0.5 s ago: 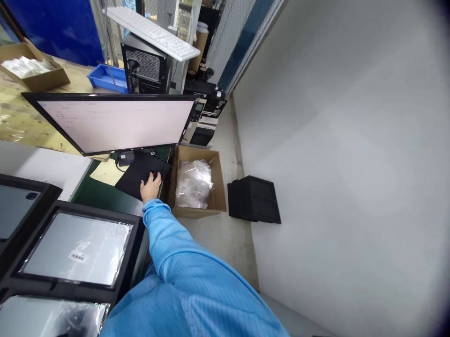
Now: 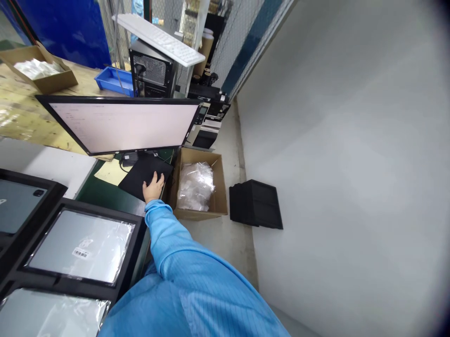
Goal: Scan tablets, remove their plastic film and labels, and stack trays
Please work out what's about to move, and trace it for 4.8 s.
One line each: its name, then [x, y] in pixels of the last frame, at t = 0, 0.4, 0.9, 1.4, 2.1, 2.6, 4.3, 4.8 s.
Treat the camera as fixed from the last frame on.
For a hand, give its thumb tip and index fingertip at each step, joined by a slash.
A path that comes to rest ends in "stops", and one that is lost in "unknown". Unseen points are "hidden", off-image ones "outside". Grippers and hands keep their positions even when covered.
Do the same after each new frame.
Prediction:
black computer mouse: [156, 178] [155, 186] [164, 189] stops
clear plastic film: [51, 315] [51, 315] [58, 328] [69, 327] outside outside hidden hidden
clear plastic film: [82, 246] [82, 246] [82, 246] [82, 246] [82, 246] [82, 246] [90, 251] [62, 286]
small white barcode label: [81, 253] [81, 253] [81, 253] [81, 253] [81, 253] [81, 253] [81, 253] [91, 259]
right hand: [146, 182]/[155, 172] [149, 192]/[159, 181] [112, 253]/[115, 252] [72, 318]/[79, 314] outside outside/[79, 336] [118, 224]/[124, 225] [99, 259]/[103, 261]

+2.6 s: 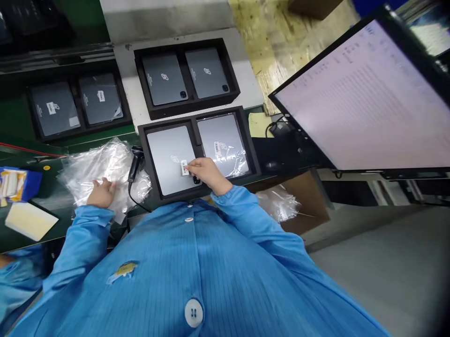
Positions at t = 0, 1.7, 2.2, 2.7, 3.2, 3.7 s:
clear plastic film: [223, 146] [224, 141] [209, 140] hidden hidden hidden
small white barcode label: [218, 149] [218, 149] [217, 146] [218, 145] [253, 147] [263, 132]
left hand: [121, 178]/[114, 182] [245, 163]/[237, 159] [214, 155]/[203, 163] unknown
right hand: [182, 166]/[187, 170] [260, 147]/[258, 153] [216, 151]/[218, 154] [218, 150]/[219, 152] [250, 151]/[255, 156] [254, 136]/[255, 141]

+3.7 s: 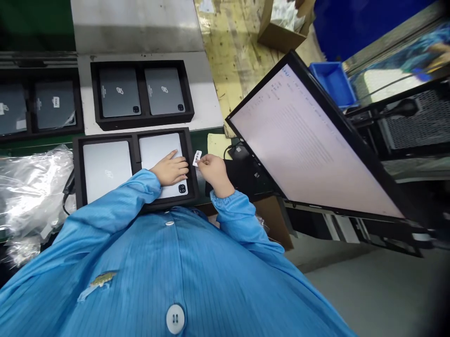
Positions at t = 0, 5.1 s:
black foam tray with two tablets: [32, 106] [116, 141]
left hand: [189, 178]/[185, 173] outside/[17, 157]
right hand: [190, 161]/[193, 166] [178, 173]/[177, 167]

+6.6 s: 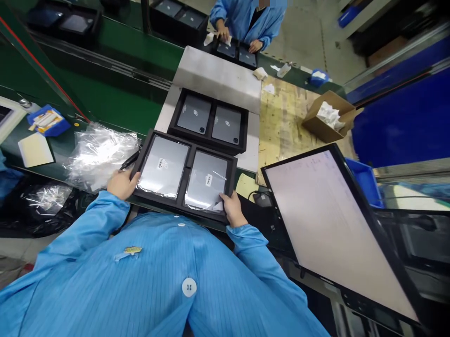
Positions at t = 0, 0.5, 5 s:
handheld barcode scanner: [129, 161] [141, 148] hidden
black foam tray with two tablets: [186, 175] [178, 167] [324, 230]
left hand: [135, 172]/[132, 171] [147, 155]/[142, 154] unknown
right hand: [222, 194]/[224, 192] [226, 185]/[225, 189] [250, 207]/[262, 215]

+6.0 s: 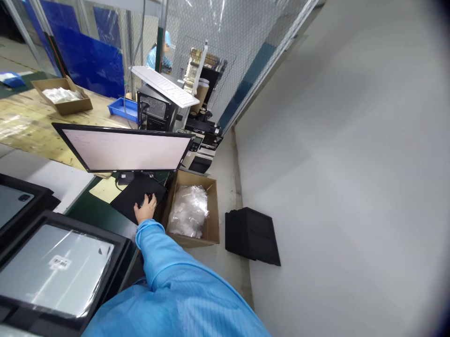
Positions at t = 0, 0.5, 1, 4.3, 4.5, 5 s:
black computer mouse: [147, 200] [146, 200] [148, 203] [151, 212] stops
right hand: [136, 205]/[144, 195] [136, 205]/[144, 195] [141, 209]/[151, 199] [28, 330]/[40, 323] [20, 335]/[34, 328] outside

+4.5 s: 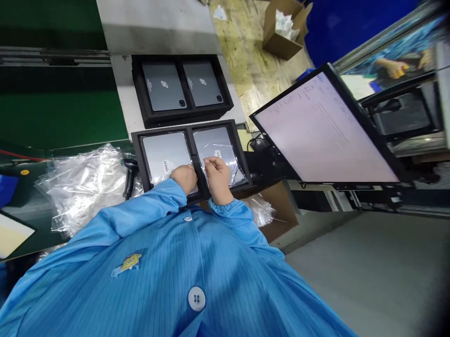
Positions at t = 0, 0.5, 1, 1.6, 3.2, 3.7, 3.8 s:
clear plastic film: [165, 160] [159, 162] [70, 153] hidden hidden hidden hidden
small white barcode label: [166, 167] [167, 166] [169, 167] [212, 160] hidden hidden hidden
right hand: [205, 160]/[204, 163] [172, 166]/[173, 170] [169, 167]/[172, 169] [212, 162]/[214, 166] [217, 152]/[219, 159] [216, 152]/[221, 156] [215, 151]/[221, 156]

